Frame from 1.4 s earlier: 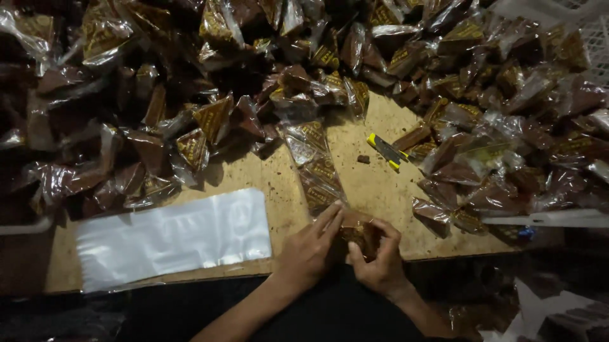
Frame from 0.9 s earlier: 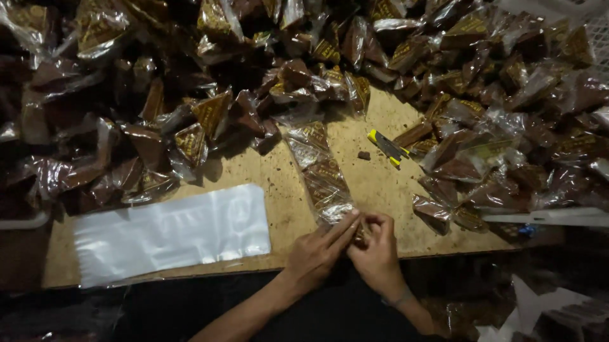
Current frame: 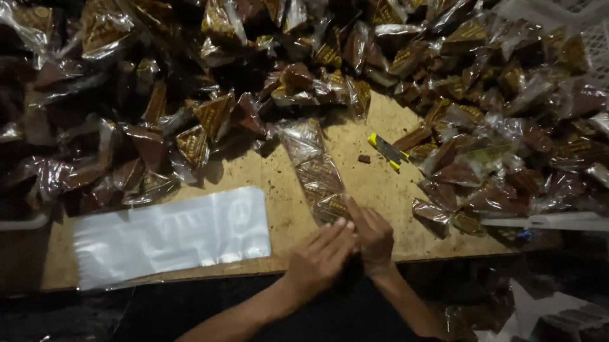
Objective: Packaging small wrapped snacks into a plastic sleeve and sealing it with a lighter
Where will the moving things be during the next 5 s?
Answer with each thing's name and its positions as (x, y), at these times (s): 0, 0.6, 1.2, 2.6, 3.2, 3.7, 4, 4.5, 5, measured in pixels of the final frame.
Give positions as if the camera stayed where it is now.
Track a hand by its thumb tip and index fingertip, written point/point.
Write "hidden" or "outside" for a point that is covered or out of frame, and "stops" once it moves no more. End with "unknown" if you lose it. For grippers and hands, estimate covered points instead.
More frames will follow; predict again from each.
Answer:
clear plastic sleeve filled with snacks: (317, 175) (311, 173) (324, 183) (354, 215) (359, 223) (351, 209) (349, 239) (337, 232) (335, 221)
left hand: (348, 246)/(356, 235) (339, 238)/(347, 224) (332, 248)/(341, 208) (351, 200)/(359, 201) (347, 217)/(348, 213) (341, 212)/(340, 207) (357, 262)/(347, 206) (357, 227)/(349, 222) (353, 207)/(352, 206)
right hand: (343, 219)/(347, 197) (344, 219)/(346, 198) (348, 219)/(349, 176) (364, 226)/(353, 195) (403, 182)/(425, 174) (380, 200)/(408, 216) (367, 232)/(386, 243) (357, 217)/(357, 217) (363, 201)/(374, 193)

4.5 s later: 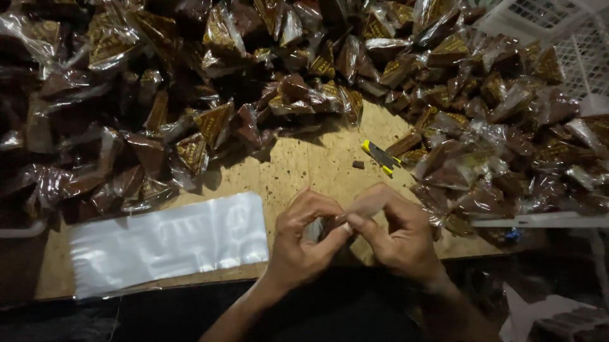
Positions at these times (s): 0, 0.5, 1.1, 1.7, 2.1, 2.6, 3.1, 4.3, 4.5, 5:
clear plastic sleeve filled with snacks: (333, 230) (331, 220) (336, 226) (338, 224) (350, 222) (354, 223) (345, 221) hidden hidden hidden
yellow and black stapler: (380, 157) (380, 157) (380, 157) (376, 151) (402, 169) (404, 204) (394, 150) (362, 147) stops
left hand: (351, 225)/(344, 221) (347, 207)/(346, 205) (341, 205)/(328, 195) (337, 209)/(337, 211) (353, 203)/(355, 204) (367, 210)/(362, 207) (342, 195)/(349, 185) (242, 223)/(220, 209) (221, 212)/(215, 215) (321, 245)/(324, 205)
right hand: (351, 216)/(351, 216) (356, 201)/(366, 193) (345, 227)/(346, 205) (372, 158)/(383, 148) (413, 164)/(396, 154) (398, 183)/(389, 198) (387, 129)/(387, 143) (348, 196)/(355, 217) (351, 195)/(357, 210) (346, 219)/(331, 215)

